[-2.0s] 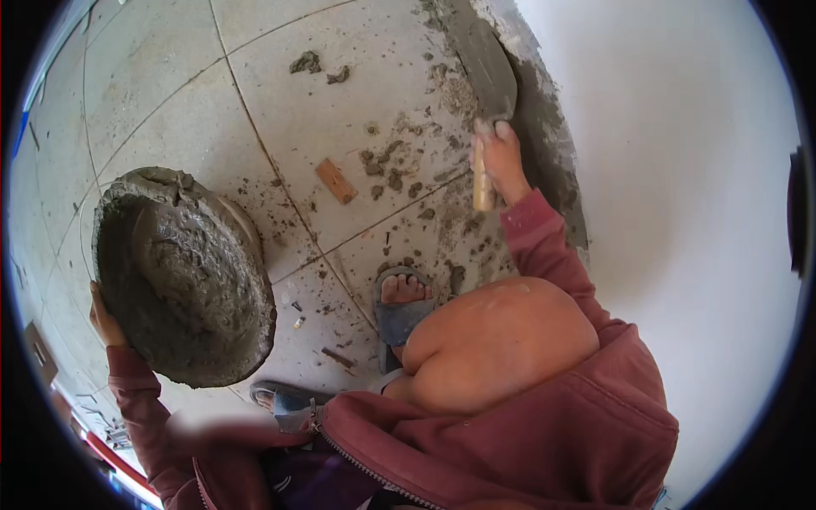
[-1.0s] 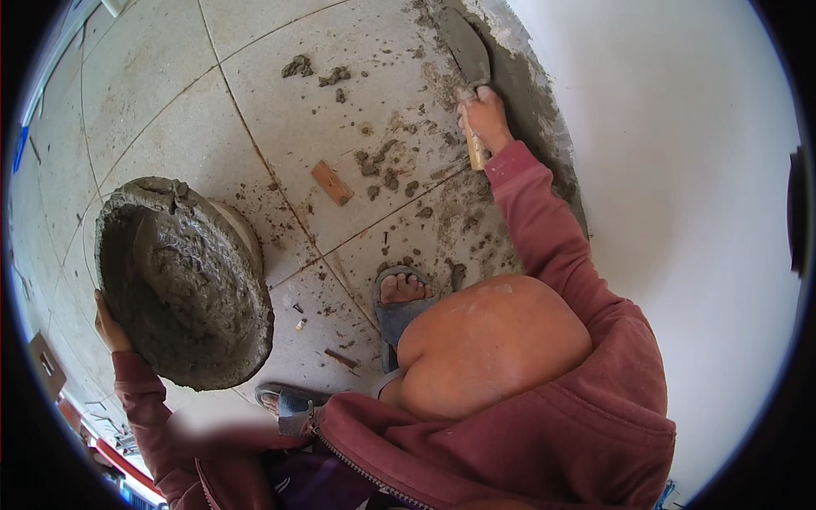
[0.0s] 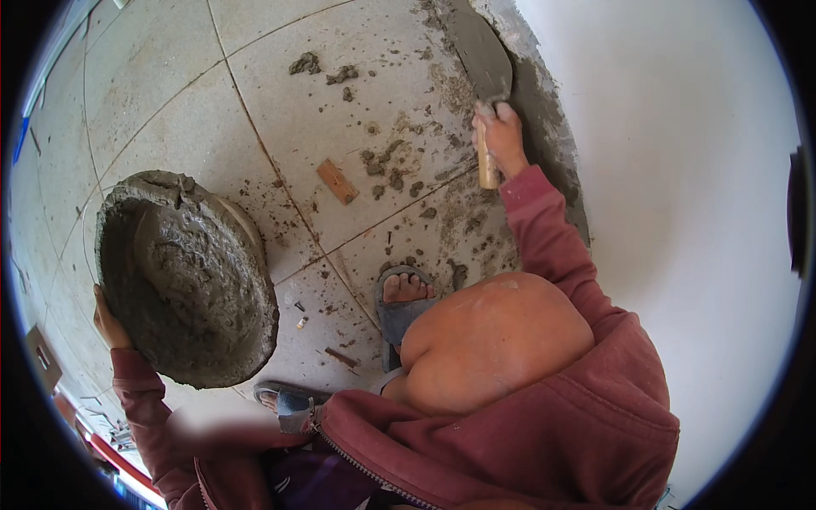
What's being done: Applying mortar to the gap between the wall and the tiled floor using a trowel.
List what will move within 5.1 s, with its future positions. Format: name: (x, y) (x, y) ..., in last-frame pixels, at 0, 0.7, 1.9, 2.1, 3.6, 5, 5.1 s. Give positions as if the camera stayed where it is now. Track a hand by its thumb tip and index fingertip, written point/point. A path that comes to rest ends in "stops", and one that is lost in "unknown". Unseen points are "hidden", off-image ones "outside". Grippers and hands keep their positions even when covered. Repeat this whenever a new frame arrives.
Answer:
pointed trowel with wooden handle: (490, 84) (475, 99) (481, 116) (490, 107) (535, 171) (459, 223) (467, 205)
bucket of mortar: (187, 278) (185, 280) (176, 270) (176, 266) (194, 275) (198, 245) (199, 245)
left hand: (94, 288)/(111, 284) (95, 294)/(106, 287) (93, 283)/(111, 277) (90, 279)/(110, 273) (105, 279)/(126, 278) (105, 260)/(125, 247) (105, 262)/(126, 248)
right hand: (477, 105)/(479, 117) (464, 115)/(471, 127) (466, 146)/(473, 149) (470, 136)/(477, 137) (523, 182)/(518, 190) (455, 265)/(465, 256) (462, 249)/(472, 240)

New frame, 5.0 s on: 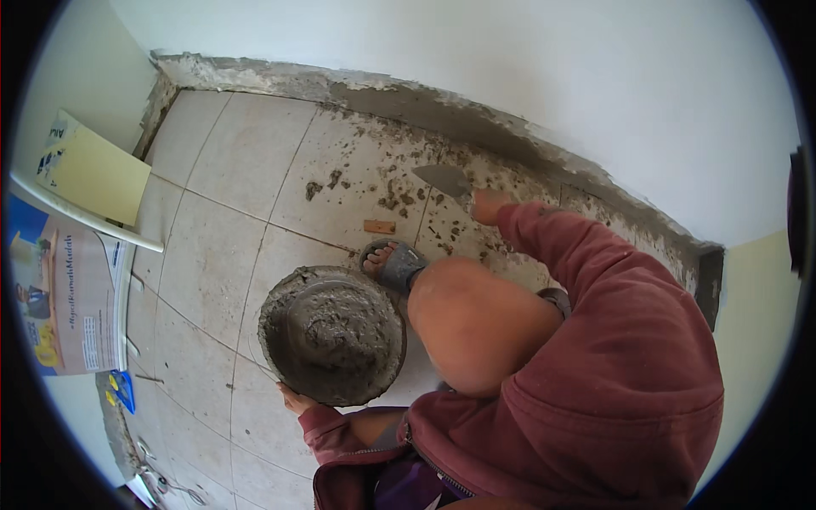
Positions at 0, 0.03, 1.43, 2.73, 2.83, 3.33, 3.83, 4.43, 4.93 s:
pointed trowel with wooden handle: (456, 189) (450, 176) (423, 186) (517, 185) (520, 194) (555, 194) (563, 180) (331, 221) (333, 235)
bucket of mortar: (333, 335) (334, 335) (337, 341) (319, 348) (317, 351) (319, 351) (322, 352) (335, 349) (335, 316)
left hand: (274, 386)/(284, 375) (274, 387)/(285, 376) (277, 389)/(291, 379) (275, 392)/(263, 388) (276, 393)/(261, 389) (278, 394)/(262, 392) (275, 396)/(269, 391) (290, 405)/(298, 384) (271, 368)/(285, 337)
right hand: (477, 210)/(481, 202) (470, 199)/(474, 190) (452, 171)/(433, 170) (539, 203)/(537, 194) (544, 215)/(540, 207) (561, 212)/(561, 200) (567, 198)/(568, 189) (367, 245)/(363, 238) (384, 223)/(369, 205)

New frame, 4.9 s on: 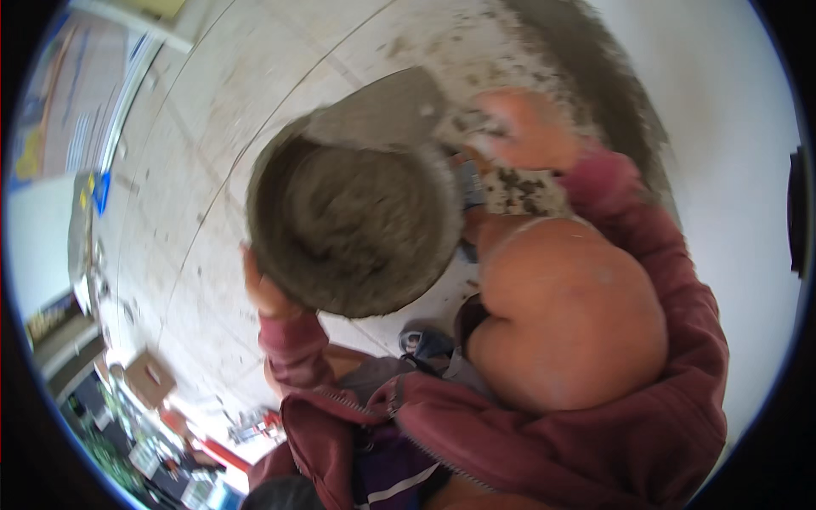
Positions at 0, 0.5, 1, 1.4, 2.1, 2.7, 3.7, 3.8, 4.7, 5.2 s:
pointed trowel with wooden handle: (408, 115) (391, 188) (409, 169) (425, 217) (525, 181) (600, 184) (642, 169) (638, 168) (632, 148) (628, 169)
bucket of mortar: (354, 210) (360, 195) (358, 200) (360, 198) (312, 226) (310, 225) (319, 229) stops
left hand: (248, 243)/(281, 209) (263, 203)/(287, 191) (262, 198)/(286, 203) (266, 198)/(287, 197) (222, 240)/(240, 232) (224, 241)/(230, 231) (233, 248)/(229, 238) (234, 249)/(228, 239) (230, 253)/(220, 242) (233, 252)/(219, 239)
right hand: (481, 140)/(474, 106) (429, 191)/(425, 178) (465, 177)/(459, 158) (471, 213)/(473, 195) (561, 196)/(555, 192) (596, 221)/(602, 221) (633, 191)/(644, 188) (634, 190)/(645, 186) (627, 172)/(636, 168) (625, 195)/(632, 193)

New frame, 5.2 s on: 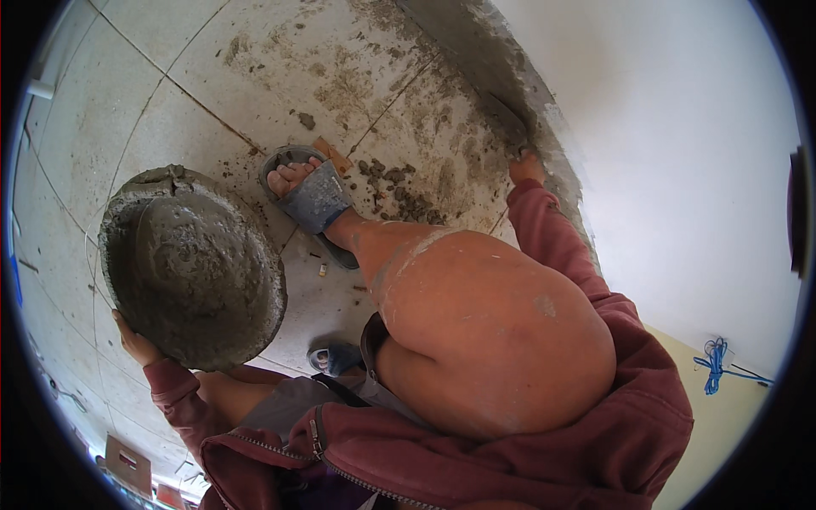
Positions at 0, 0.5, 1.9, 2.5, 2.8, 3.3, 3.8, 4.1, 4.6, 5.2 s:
pointed trowel with wooden handle: (513, 133) (516, 134) (532, 149) (501, 94) (514, 91) (529, 124) (545, 152) (515, 107) (522, 120) outside
left hand: (125, 316)/(110, 306) (122, 313)/(116, 301) (115, 310)/(111, 296) (111, 309)/(120, 295) (117, 311)/(112, 296) (120, 313)/(115, 299) (119, 314)/(122, 300) (122, 311)/(114, 298) (123, 308)/(121, 296) (121, 309)/(129, 297)
right hand: (513, 160)/(520, 156) (517, 160)/(526, 151) (535, 175)/(540, 170) (512, 118)/(512, 119) (525, 121)/(527, 119) (538, 147)/(547, 145) (556, 170)/(556, 164) (524, 125)/(532, 123) (535, 131)/(538, 129) (458, 0)/outside

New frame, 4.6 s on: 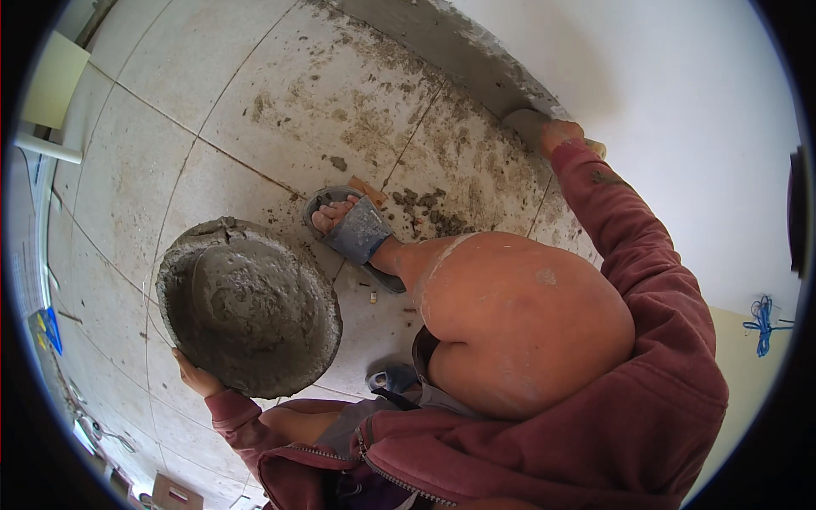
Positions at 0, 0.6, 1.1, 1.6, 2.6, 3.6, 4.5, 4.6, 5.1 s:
pointed trowel with wooden handle: (532, 127) (430, 18) (495, 105) outside (408, 28) (561, 172) (499, 162) (482, 142) (465, 134)
right hand: (545, 136)/(548, 132) (447, 31)/(455, 27) (511, 123)/(514, 117) (446, 25)/(456, 25) (420, 46)/(433, 42) (573, 201)/(576, 193) (485, 189)/(486, 189) (463, 171)/(462, 169) (467, 167)/(473, 159)

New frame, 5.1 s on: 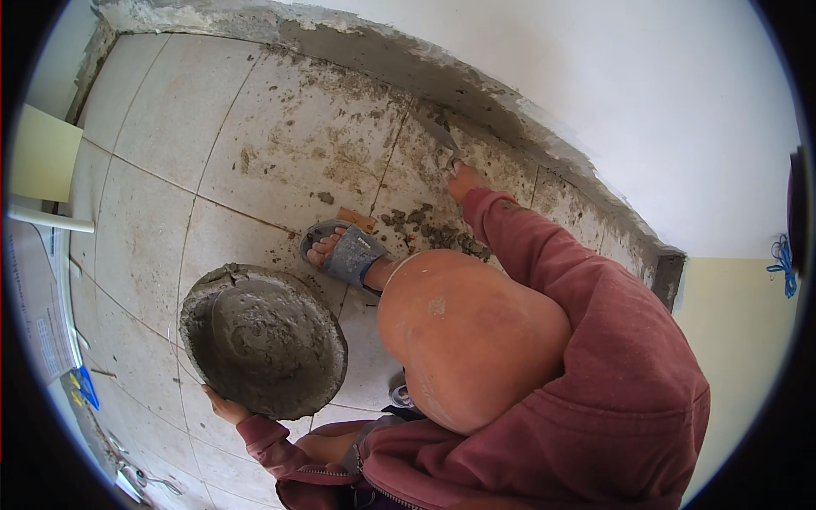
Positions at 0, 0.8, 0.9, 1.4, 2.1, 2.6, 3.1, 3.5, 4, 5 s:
pointed trowel with wooden handle: (445, 143) (516, 154) (532, 146) (513, 147) (560, 165) (516, 133) (490, 117) (394, 45) (304, 191) (130, 129)
bucket of mortar: (264, 342) (260, 345) (262, 343) (263, 347) (265, 347) (269, 343) (274, 339) (277, 336) (276, 337) (154, 240)
left hand: (202, 388)/(208, 377) (202, 391)/(203, 382) (202, 390)/(198, 381) (210, 390)/(198, 382) (211, 392)/(200, 384) (212, 391)/(208, 384) (209, 392)/(217, 382) (208, 389)/(217, 380) (223, 406)/(229, 379) (132, 301)/(138, 282)
right hand: (452, 175)/(458, 166) (526, 170)/(528, 161) (537, 170)/(537, 158) (524, 165)/(526, 153) (575, 184)/(576, 176) (537, 142)/(536, 132) (505, 119)/(507, 116) (392, 36)/(402, 29) (344, 222)/(344, 215) (155, 145)/(151, 143)

